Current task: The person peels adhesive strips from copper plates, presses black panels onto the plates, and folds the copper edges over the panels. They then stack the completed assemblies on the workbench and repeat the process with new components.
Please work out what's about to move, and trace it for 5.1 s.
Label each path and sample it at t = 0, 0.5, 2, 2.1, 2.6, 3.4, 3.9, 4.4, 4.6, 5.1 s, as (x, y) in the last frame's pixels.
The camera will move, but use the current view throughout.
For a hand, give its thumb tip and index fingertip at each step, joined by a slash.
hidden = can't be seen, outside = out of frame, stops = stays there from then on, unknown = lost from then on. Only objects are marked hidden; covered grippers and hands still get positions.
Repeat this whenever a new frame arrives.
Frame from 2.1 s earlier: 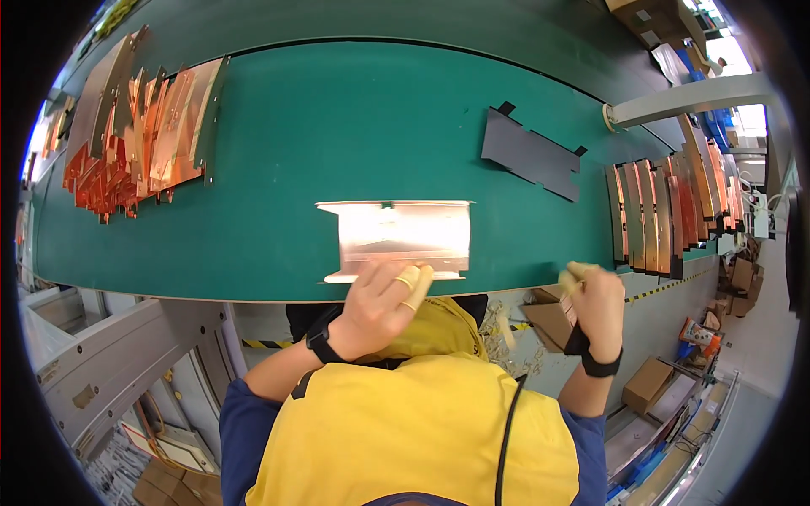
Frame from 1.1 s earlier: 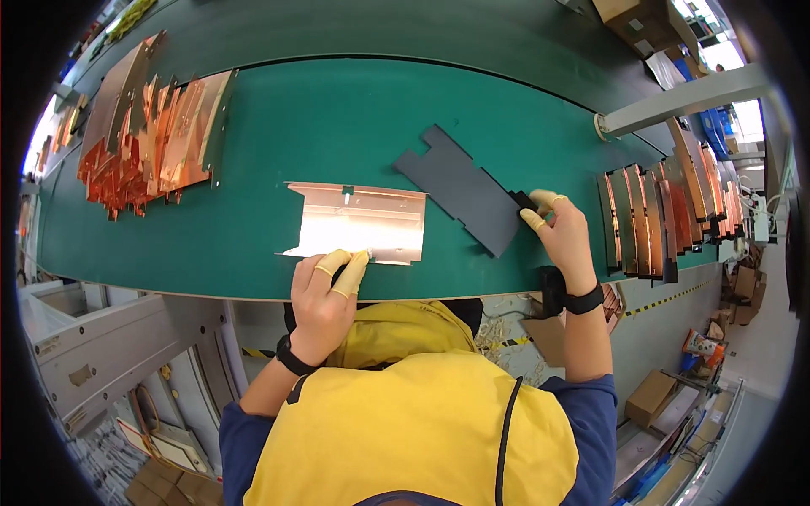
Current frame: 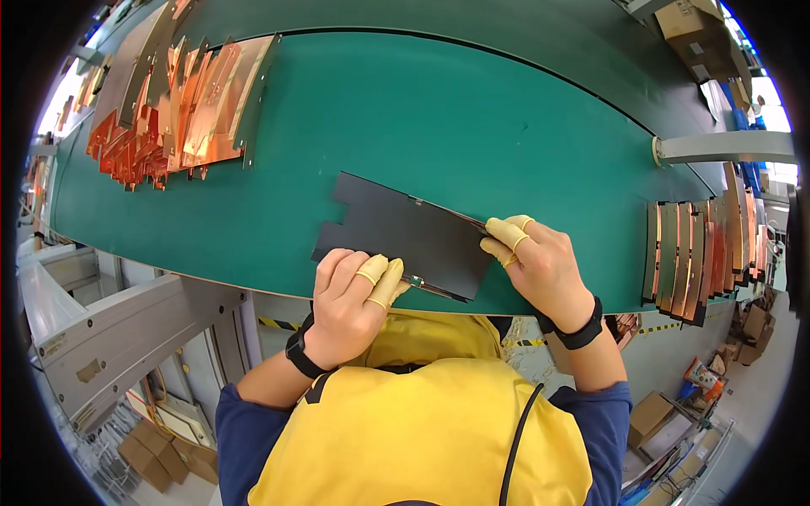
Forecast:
copper plate: (408, 245) (405, 240) (402, 243) (402, 244) (399, 252) (389, 253) hidden hidden hidden hidden
black notched panel: (408, 237) (405, 233) (402, 238) (402, 238) (399, 246) (388, 249) (382, 261) (393, 269) (383, 274) (360, 281)
left hand: (397, 284)/(397, 263) (397, 283)/(400, 260) (388, 288)/(396, 269) (389, 288)/(397, 269) (393, 294)/(394, 277) (385, 300)/(385, 284) (345, 207)/(338, 203) (358, 217)/(355, 220) (339, 231)/(336, 224) (356, 356)/(360, 341)
right hand: (490, 241)/(488, 224) (501, 240)/(482, 225) (497, 245)/(480, 234) (498, 247)/(480, 238) (485, 272)/(477, 263) (483, 243)/(477, 225) (469, 240)/(461, 227) (470, 243)/(467, 236) (467, 250)/(468, 243) (300, 301)/(308, 286)

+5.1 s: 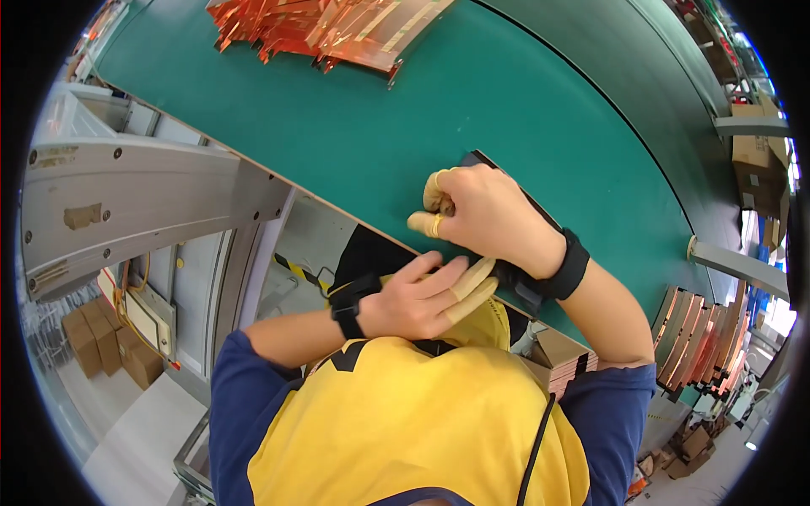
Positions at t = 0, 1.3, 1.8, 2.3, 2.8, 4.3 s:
copper plate: hidden (484, 263) (473, 231) (484, 211) (604, 234) (604, 234)
black notched panel: (506, 221) (490, 244) (503, 237) (540, 222) (545, 220) (569, 217)
left hand: (454, 294)/(477, 278) (456, 264)/(464, 249) (447, 243)/(446, 224) (451, 244)/(447, 222) (568, 316)/(521, 112) (545, 291)/(533, 183)
right hand: (429, 216)/(442, 205) (486, 199)/(484, 194) (506, 204)/(500, 207) (649, 262)/(637, 238) (510, 362)/(586, 284) (622, 254)/(627, 242)

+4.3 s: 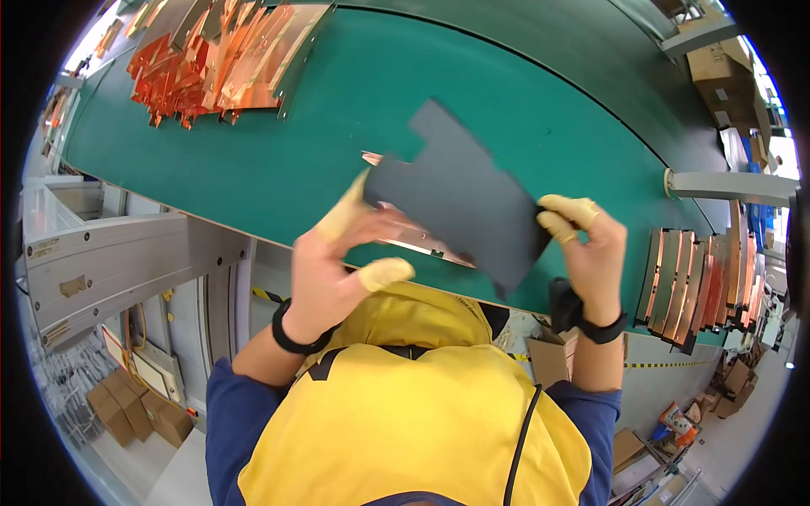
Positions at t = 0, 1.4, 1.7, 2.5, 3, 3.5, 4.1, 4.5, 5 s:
copper plate: (418, 228) (421, 220) (421, 219) (423, 207) (422, 208) (423, 207) (420, 211) (426, 213) (426, 213)
black notched panel: (456, 196) (427, 190) (429, 197) (424, 198) (424, 196) (425, 196) (422, 201) (423, 206) (421, 214)
left hand: (406, 287)/(371, 179) (400, 256)/(419, 234) (395, 253)/(418, 232) (402, 247)/(415, 223) (406, 246)/(417, 224) (408, 245)/(418, 222) (402, 253)/(414, 229) (392, 243)/(400, 210) (364, 229)/(396, 186)
right hand: (538, 218)/(539, 203) (515, 181)/(501, 160) (509, 186)/(492, 167) (507, 207)/(479, 182) (510, 207)/(480, 178) (507, 211)/(481, 186) (489, 219)/(467, 195) (471, 237)/(453, 197) (454, 263)/(444, 214)

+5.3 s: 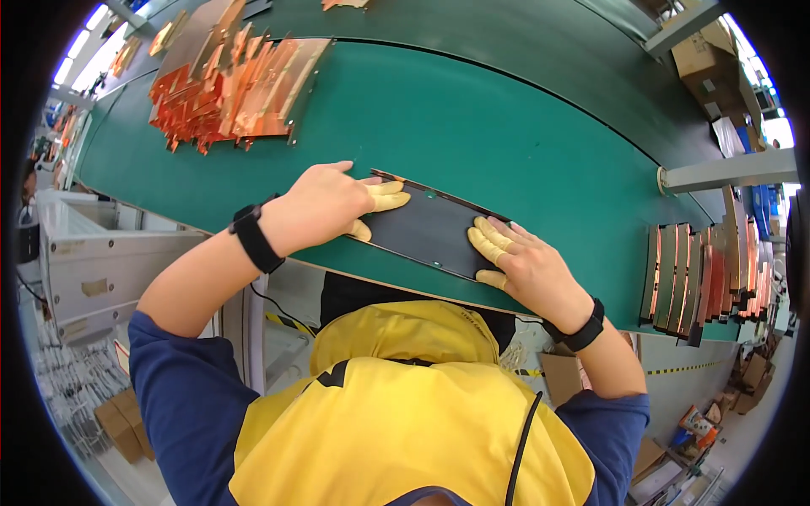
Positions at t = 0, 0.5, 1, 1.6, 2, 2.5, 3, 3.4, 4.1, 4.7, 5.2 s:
copper plate: (428, 228) (432, 222) (440, 227) (472, 235) (562, 335) (672, 282) (712, 271) hidden hidden hidden hidden
black notched panel: (428, 228) (437, 220) (447, 225) (503, 248) (591, 375) (687, 292) (715, 271) hidden hidden hidden hidden
copper plate: hidden outside outside outside outside outside outside outside outside (431, 214) (400, 255)
left hand: (363, 231)/(402, 198) (406, 274)/(443, 243) (422, 272)/(450, 226) (451, 281)/(459, 275) (577, 361)/(570, 361) (549, 249)/(557, 204) (472, 257)/(476, 215) (417, 234)/(425, 206) (336, 202)/(332, 185) (383, 247)/(400, 226) (416, 308)/(425, 293)
right hand: (484, 274)/(479, 230) (462, 275)/(465, 262) (472, 268)/(477, 247) (501, 318)/(519, 262) (588, 392)/(603, 397) (665, 348)/(710, 311) (701, 290)/(726, 278) (691, 231)/(703, 215) (436, 5)/(443, 10) (406, 148)/(381, 146) (415, 223)/(399, 210)

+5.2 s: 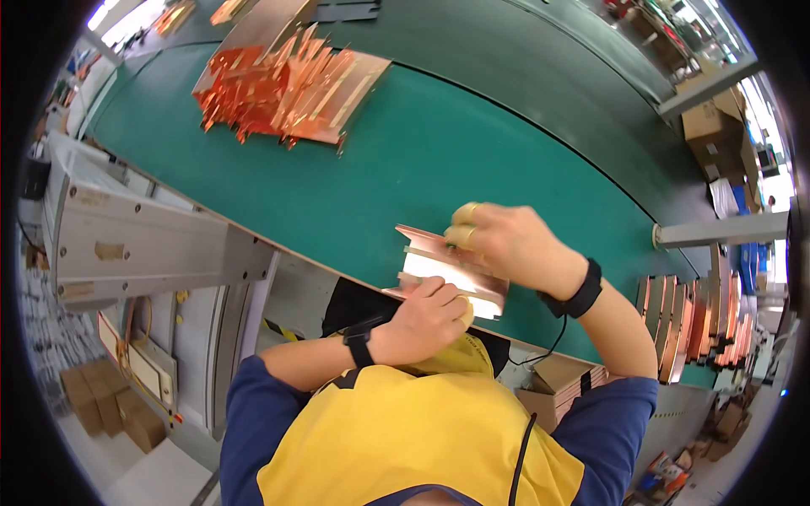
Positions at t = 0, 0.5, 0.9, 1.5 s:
copper plate: (453, 272) (432, 290) (438, 270) (443, 263)
tan adhesive backing strip: (453, 262) (490, 270) (515, 276) hidden
left hand: (449, 323)/(459, 310) (439, 332)/(458, 314) (436, 323)/(458, 309) (428, 313)/(449, 302)
right hand: (469, 246)/(458, 233) (411, 271)/(420, 262) (552, 278)/(553, 277) (474, 293)/(469, 280)

